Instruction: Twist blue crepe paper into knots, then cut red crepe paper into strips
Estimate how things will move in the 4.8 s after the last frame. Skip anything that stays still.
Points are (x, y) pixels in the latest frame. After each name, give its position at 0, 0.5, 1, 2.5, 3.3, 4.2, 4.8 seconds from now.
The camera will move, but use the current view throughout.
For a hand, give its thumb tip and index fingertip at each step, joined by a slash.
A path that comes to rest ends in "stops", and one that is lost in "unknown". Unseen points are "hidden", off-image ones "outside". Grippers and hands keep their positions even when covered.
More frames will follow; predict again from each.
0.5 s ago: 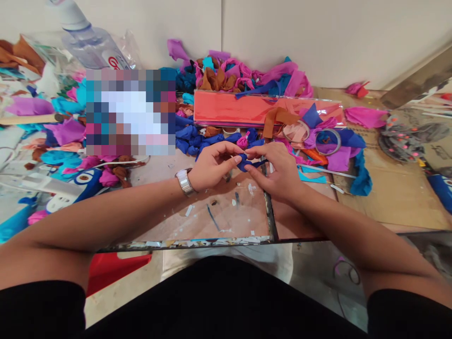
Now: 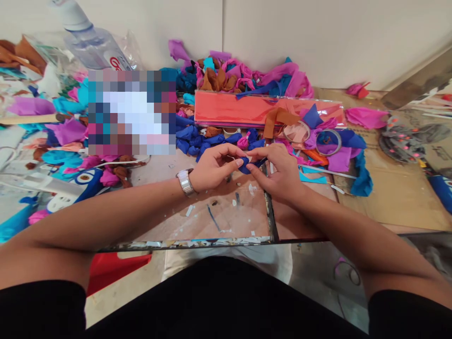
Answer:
left hand: (248, 162)/(245, 159) (249, 167)/(249, 158) (246, 160)/(248, 156) (249, 168)/(252, 162) (246, 160)/(244, 156) (248, 169)/(240, 151) (246, 166)/(243, 159)

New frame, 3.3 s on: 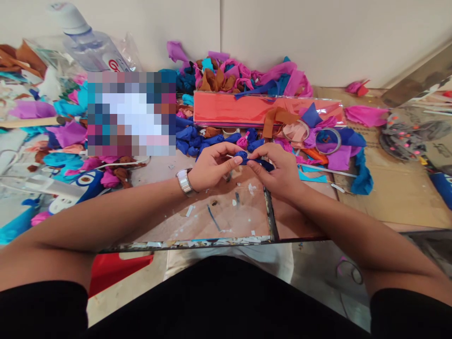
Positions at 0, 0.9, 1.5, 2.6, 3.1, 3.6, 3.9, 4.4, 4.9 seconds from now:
left hand: (245, 160)/(243, 155) (247, 169)/(239, 151) (245, 166)/(242, 159) (244, 160)/(240, 153) (245, 163)/(243, 158) (246, 163)/(244, 155) (243, 159)/(243, 153) (245, 161)/(248, 156) (247, 163)/(248, 159)
right hand: (249, 163)/(251, 162) (248, 166)/(243, 156) (246, 170)/(247, 159) (248, 165)/(251, 162) (247, 164)/(253, 159) (246, 166)/(251, 158) (249, 164)/(249, 160) (248, 164)/(250, 163) (247, 168)/(241, 156)

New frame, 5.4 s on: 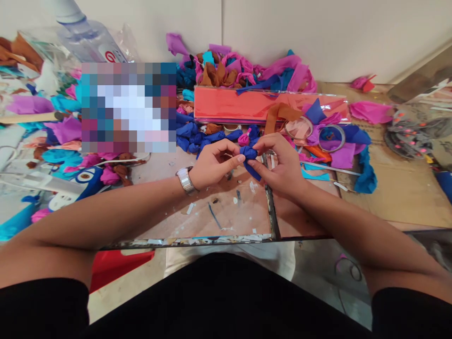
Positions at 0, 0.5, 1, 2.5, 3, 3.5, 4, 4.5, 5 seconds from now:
left hand: (249, 158)/(239, 158) (244, 151)/(242, 158) (241, 151)/(237, 155) (249, 161)/(242, 155) (250, 158)/(239, 160) (244, 153)/(238, 156) (243, 159)/(238, 157) (248, 161)/(239, 162) (242, 165)/(238, 163)
right hand: (249, 162)/(254, 151) (251, 164)/(255, 151) (252, 163)/(256, 150) (247, 168)/(242, 152) (248, 163)/(253, 150) (247, 166)/(249, 154) (247, 166)/(250, 154) (246, 167)/(251, 153) (250, 162)/(253, 148)

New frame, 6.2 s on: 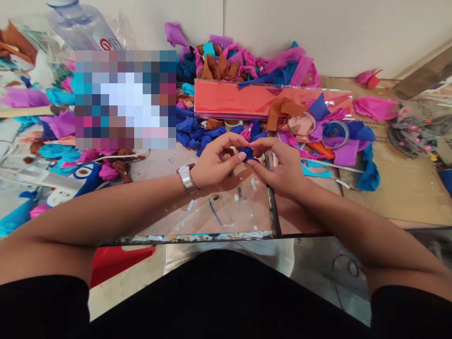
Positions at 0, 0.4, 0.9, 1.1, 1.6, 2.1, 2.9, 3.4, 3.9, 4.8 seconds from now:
right hand: (249, 163)/(250, 147) (250, 161)/(255, 154) (252, 159)/(251, 155) (252, 158)/(252, 155) (249, 159)/(254, 158) (248, 163)/(251, 153) (251, 161)/(251, 158) (250, 160)/(253, 160) (248, 161)/(254, 157) (257, 153)/(257, 157)

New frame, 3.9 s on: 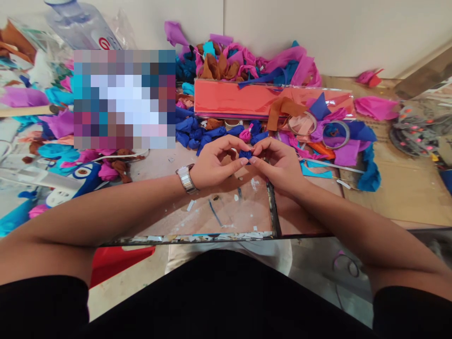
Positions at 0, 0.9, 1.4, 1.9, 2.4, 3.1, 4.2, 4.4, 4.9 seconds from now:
left hand: (250, 164)/(248, 151) (246, 151)/(251, 144) (245, 153)/(244, 147) (245, 156)/(246, 150) (239, 145)/(239, 142) (240, 146)/(239, 143) (249, 165)/(249, 154) (248, 162)/(248, 152) (245, 159)/(248, 147)
right hand: (248, 161)/(254, 157) (257, 153)/(257, 157) (250, 161)/(256, 160) (255, 157)/(258, 161) (257, 156)/(257, 156) (250, 161)/(256, 163) (250, 159)/(254, 159) (253, 157)/(255, 155) (241, 169)/(254, 158)

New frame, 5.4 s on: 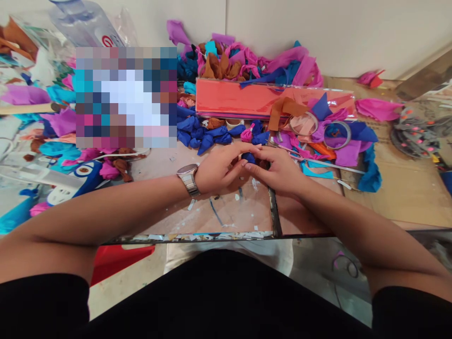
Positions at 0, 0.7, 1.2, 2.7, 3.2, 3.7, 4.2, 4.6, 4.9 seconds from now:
left hand: (245, 163)/(258, 153) (249, 161)/(253, 150) (249, 160)/(252, 152) (251, 165)/(251, 154) (253, 163)/(253, 152) (256, 165)/(255, 155) (250, 153)/(249, 149) (251, 153)/(250, 151) (252, 159)/(253, 153)
right hand: (244, 166)/(255, 172) (244, 163)/(252, 169) (244, 163)/(250, 170) (253, 155)/(253, 155) (255, 156)/(250, 154) (254, 156)/(254, 155) (251, 166)/(245, 154) (255, 162)/(248, 161) (253, 163)/(252, 160)

